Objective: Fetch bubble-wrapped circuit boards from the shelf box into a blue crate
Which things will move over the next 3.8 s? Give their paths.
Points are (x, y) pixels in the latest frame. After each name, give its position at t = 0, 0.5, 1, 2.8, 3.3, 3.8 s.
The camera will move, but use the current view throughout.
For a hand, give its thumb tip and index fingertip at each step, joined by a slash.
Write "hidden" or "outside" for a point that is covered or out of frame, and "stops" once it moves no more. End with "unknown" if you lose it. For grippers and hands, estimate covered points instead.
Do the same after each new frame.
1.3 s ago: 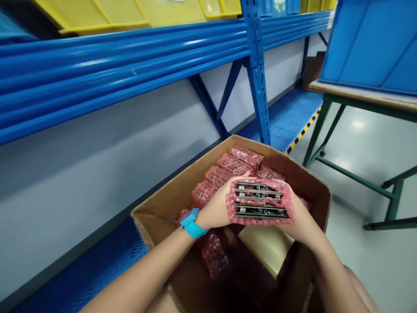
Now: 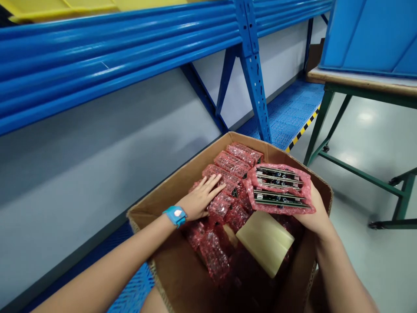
small bundle of bubble-wrapped circuit boards: (280, 189) (284, 185) (290, 181) hidden hidden hidden
stack of bubble-wrapped circuit boards: (218, 183) (210, 200) (210, 197) hidden hidden hidden
left hand: (209, 210)/(225, 185) (200, 219)/(224, 194) (206, 213)/(225, 209) unknown
right hand: (279, 204)/(286, 172) (283, 204)/(294, 170) (284, 199)/(299, 166) unknown

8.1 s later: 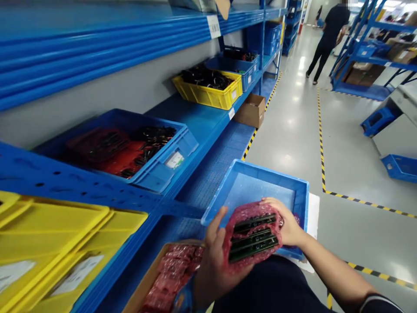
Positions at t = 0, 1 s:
stack of bubble-wrapped circuit boards: (253, 235) (262, 221)
left hand: (256, 256)/(238, 220) (259, 244)/(270, 236)
right hand: (263, 236)/(262, 208) (269, 227)/(272, 202)

